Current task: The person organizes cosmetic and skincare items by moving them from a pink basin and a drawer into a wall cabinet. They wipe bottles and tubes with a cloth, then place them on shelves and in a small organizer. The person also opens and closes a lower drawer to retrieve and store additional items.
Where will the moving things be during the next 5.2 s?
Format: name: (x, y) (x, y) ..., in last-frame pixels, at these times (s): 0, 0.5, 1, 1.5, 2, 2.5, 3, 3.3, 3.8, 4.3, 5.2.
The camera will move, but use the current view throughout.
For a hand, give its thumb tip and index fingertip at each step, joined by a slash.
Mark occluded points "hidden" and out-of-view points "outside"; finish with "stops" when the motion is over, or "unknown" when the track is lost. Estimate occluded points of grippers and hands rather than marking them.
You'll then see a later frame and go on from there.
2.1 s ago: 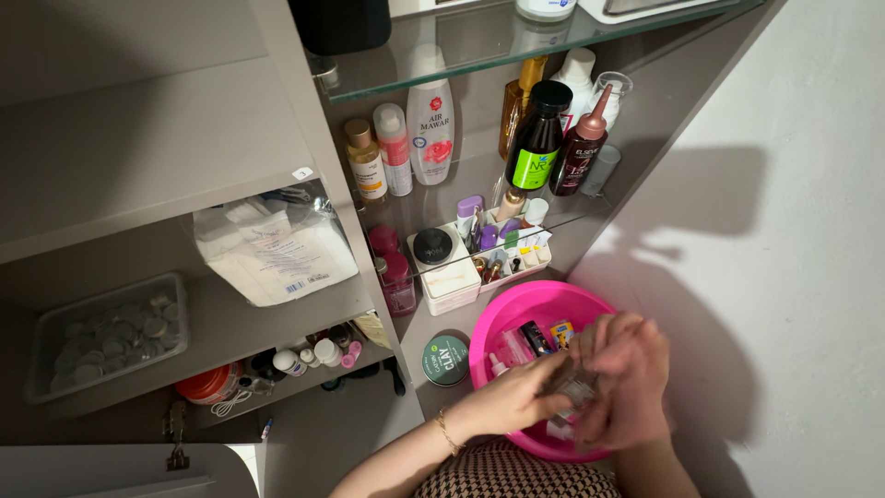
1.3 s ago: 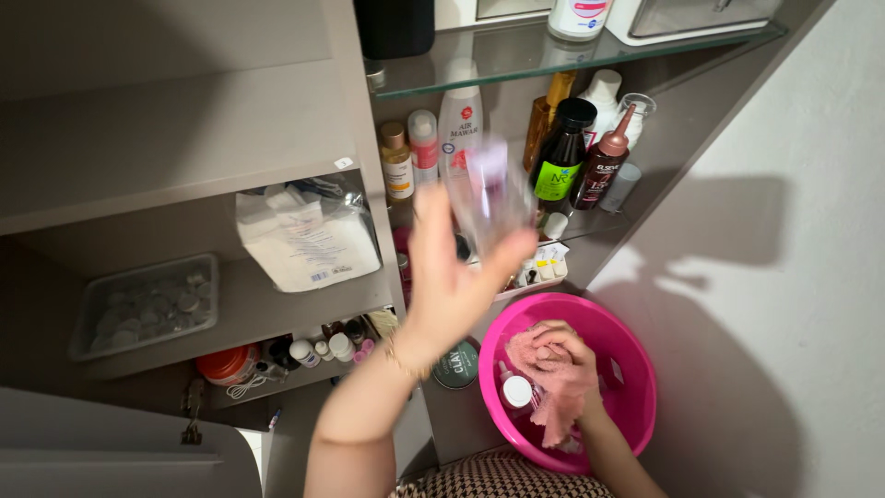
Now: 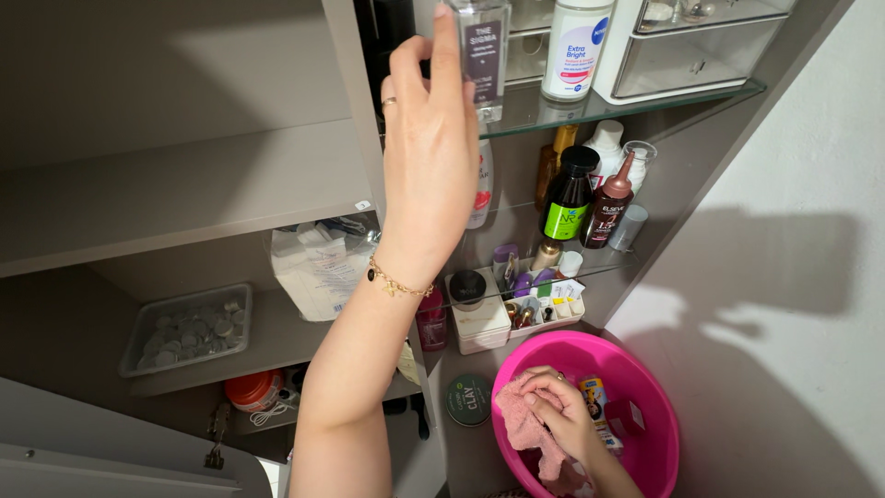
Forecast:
pink cloth: (527, 419) (527, 424) (603, 414) (697, 449) (676, 463) (566, 439) (567, 435) (534, 423) (539, 420) (452, 443) (511, 410)
small white jar with red label: (524, 425) (524, 425) (524, 425) (524, 425) (536, 422) (540, 434) (561, 472) (522, 440) (490, 443) (484, 440) (475, 435)
left hand: (467, 91)/(438, 15) (495, 78)/outside (492, 330)/(493, 309) (525, 432)/(520, 393) (536, 451)/(531, 402) (552, 458)/(551, 415) (551, 497)/(561, 455) (535, 470)/(521, 399) (497, 475)/(484, 410) (476, 443)/(485, 414) (459, 418)/(472, 411)
right hand: (529, 399)/(524, 395) (528, 402)/(521, 398) (627, 393)/(623, 390) (749, 435)/(735, 425) (720, 445)/(713, 438) (567, 442)/(570, 418) (577, 413)/(560, 417) (531, 422)/(534, 399) (564, 390)/(547, 379) (449, 451)/(457, 422) (510, 414)/(504, 397)

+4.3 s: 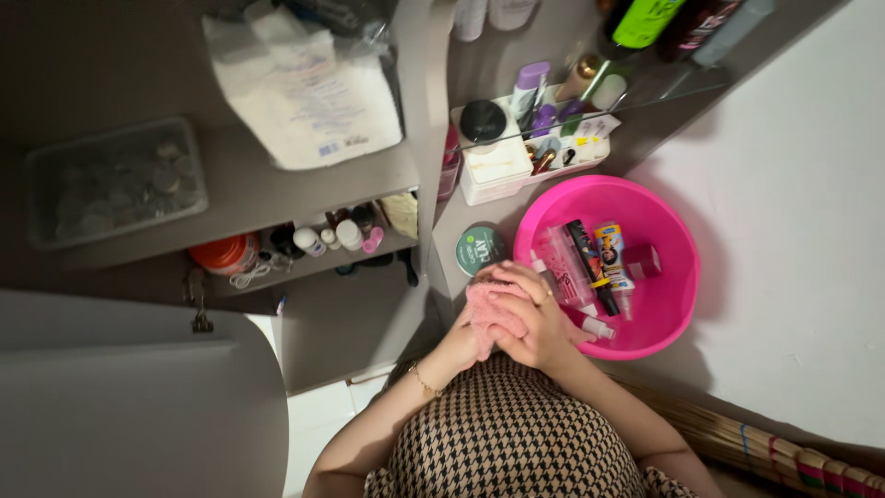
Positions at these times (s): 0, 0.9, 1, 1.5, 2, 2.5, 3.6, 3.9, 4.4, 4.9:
pink cloth: (494, 314) (563, 278) (521, 300) (548, 270) (540, 271) (568, 291) (563, 286) (581, 290) (697, 292) (654, 314)
small white jar with red label: (517, 305) (502, 296) (508, 301) (533, 320) (520, 305) (479, 244) (495, 136) (488, 119) (479, 117) (479, 117)
magenta square jar: (640, 261) (640, 261) (640, 261) (640, 261) (640, 261) (640, 261) (640, 261) (640, 261) (640, 261) (584, 260)
left hand: (508, 308)/(513, 278) (485, 282)/(498, 274) (504, 283)/(513, 270) (542, 329)/(540, 301) (530, 311)/(538, 287) (471, 245)/(467, 231) (507, 153)/(488, 132) (501, 131)/(483, 107) (495, 260)/(476, 222) (495, 281)/(466, 235)
right hand: (491, 322)/(499, 293) (562, 283)/(554, 264) (510, 317)/(510, 289) (571, 267)/(541, 259) (547, 288)/(525, 280) (578, 279)/(567, 282) (561, 279)/(556, 276) (587, 274)/(578, 275) (774, 285)/(746, 280) (626, 266)/(656, 247)

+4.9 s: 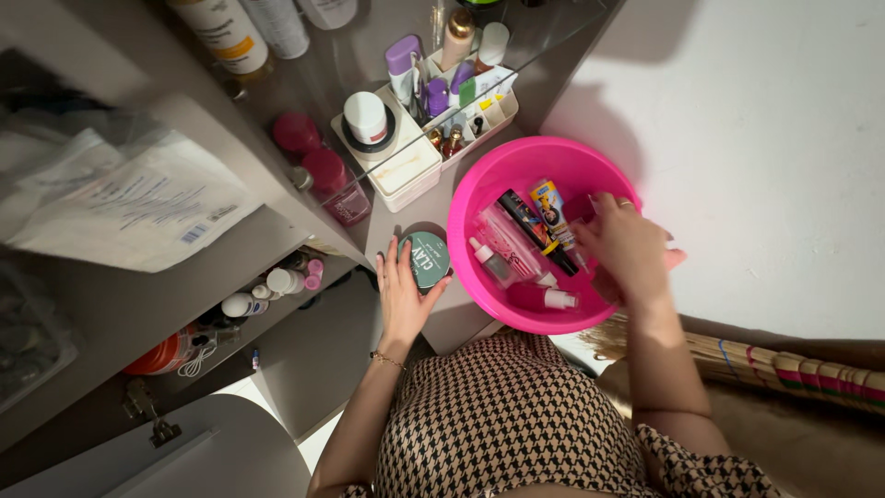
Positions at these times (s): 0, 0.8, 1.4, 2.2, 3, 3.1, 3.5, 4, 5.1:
pink cloth: (615, 270) (464, 310) (484, 248) (459, 206) (464, 207) (466, 206) (474, 197) (453, 187) (455, 183)
magenta square jar: (532, 238) (435, 262) (479, 285) (401, 168) (397, 168) (396, 169) (412, 171) (411, 185) (404, 170)
left hand: (449, 280)/(405, 242) (416, 263)/(428, 245) (486, 306)/(477, 273) (394, 183)/(419, 186) (406, 189)/(379, 185) (414, 188)/(369, 166) (422, 186)/(380, 163) (428, 194)/(389, 178) (421, 181)/(384, 159)
right hand: (576, 228)/(601, 199) (444, 321)/(448, 277) (485, 217)/(467, 222) (416, 190)/(408, 155) (422, 181)/(407, 165) (427, 167)/(415, 153) (391, 154)/(408, 87) (368, 141)/(384, 113) (383, 152)/(396, 122)

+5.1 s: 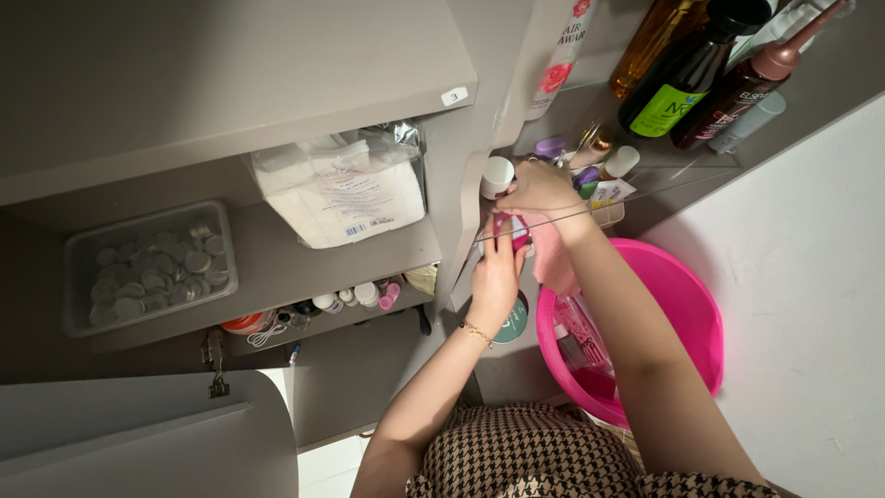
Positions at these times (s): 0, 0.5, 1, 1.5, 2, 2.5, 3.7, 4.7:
pink cloth: (550, 256) (552, 257) (551, 253) (578, 250) (578, 261) (581, 269) (722, 340) (812, 435)
small white jar with red label: (496, 176) (494, 175) (491, 179) (536, 192) (535, 202) stops
clear spray bottle with pink label: (584, 335) (584, 335) (584, 335) (584, 335) (584, 335) (584, 335) (584, 335) (639, 310)
left hand: (528, 246)/(504, 219) (523, 240)/(502, 218) (524, 244)/(499, 217) (520, 243)/(495, 219) (523, 243)/(495, 214) (519, 247)/(494, 221) (561, 308)/(573, 282) (635, 340)/(628, 300)
right hand: (497, 210)/(514, 189) (494, 209)/(511, 181) (489, 205)/(494, 159) (537, 218)/(534, 169) (537, 227)/(534, 183) (537, 227)/(540, 185) (751, 309)/(757, 279) (875, 435)/(844, 407)

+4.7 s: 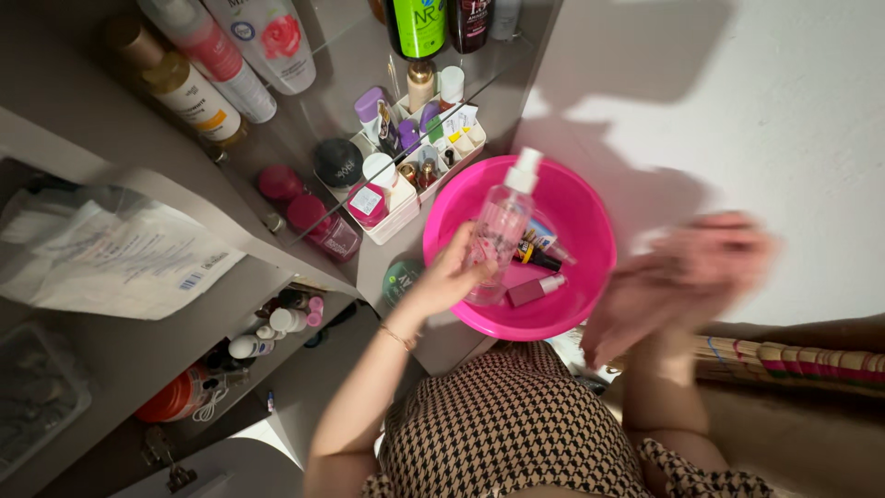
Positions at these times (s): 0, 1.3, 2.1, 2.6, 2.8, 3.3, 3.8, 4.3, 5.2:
pink cloth: (671, 284) (462, 289) (540, 264) (566, 247) (598, 239) (649, 261) (632, 276) (615, 275) (642, 273)
clear spray bottle with pink label: (499, 232) (423, 274) (423, 294) (420, 309) (344, 336) (364, 309) (369, 52) outside (357, 14)
left hand: (498, 264)/(491, 227) (441, 324)/(401, 251) (423, 307)/(427, 294) (438, 344)/(409, 300) (366, 354)/(337, 333) (382, 334)/(337, 299) (401, 94)/(317, 35) outside (474, 197)/(469, 165)
right hand: (716, 260)/(688, 246) (442, 292)/(458, 244) (593, 201)/(568, 176) (614, 201)/(593, 192) (659, 194)/(637, 180) (743, 229)/(689, 235) (652, 252)/(642, 246) (629, 257)/(620, 246) (686, 257)/(668, 245)

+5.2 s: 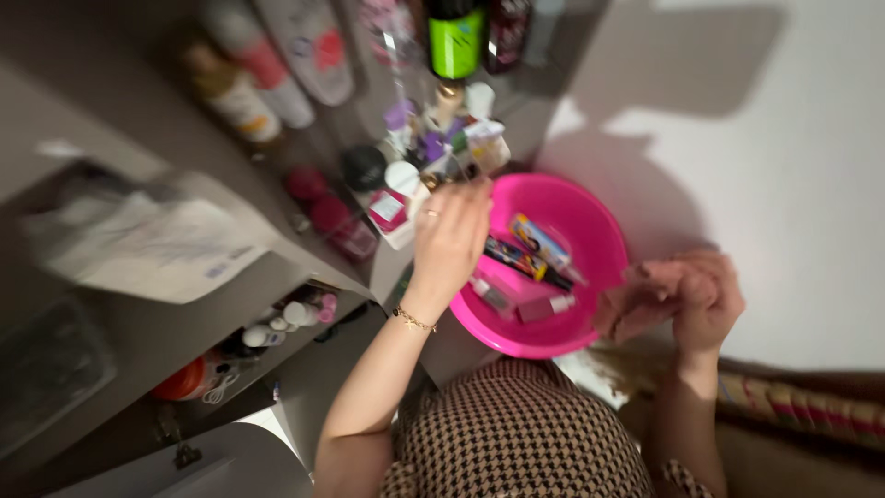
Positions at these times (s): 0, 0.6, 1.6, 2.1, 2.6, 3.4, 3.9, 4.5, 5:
pink cloth: (653, 295) (660, 320) (649, 292) (647, 413) (587, 438) (488, 382) (507, 373) (491, 398) (537, 342)
blue and yellow spray bottle: (542, 245) (553, 254) (496, 254) (466, 412) (458, 448) (442, 406) (450, 410) (467, 419) (459, 406)
lilac tube with silver cap: hidden hidden hidden hidden (471, 393) (471, 393) (472, 362) (496, 386) (477, 384)
left hand: (488, 209)/(486, 179) (537, 239)/(544, 237) (500, 291)/(491, 260) (490, 430)/(479, 392) (480, 458)/(468, 436) (455, 405)/(445, 397) (462, 406)/(452, 397) (469, 421)/(469, 410) (472, 409)/(468, 399)
right hand: (697, 281)/(681, 268) (732, 325)/(715, 307) (723, 274)/(689, 268) (714, 429)/(669, 408) (619, 433)/(605, 431) (491, 371)/(488, 370) (476, 369)/(482, 353) (495, 391)/(505, 372) (540, 333)/(546, 322)

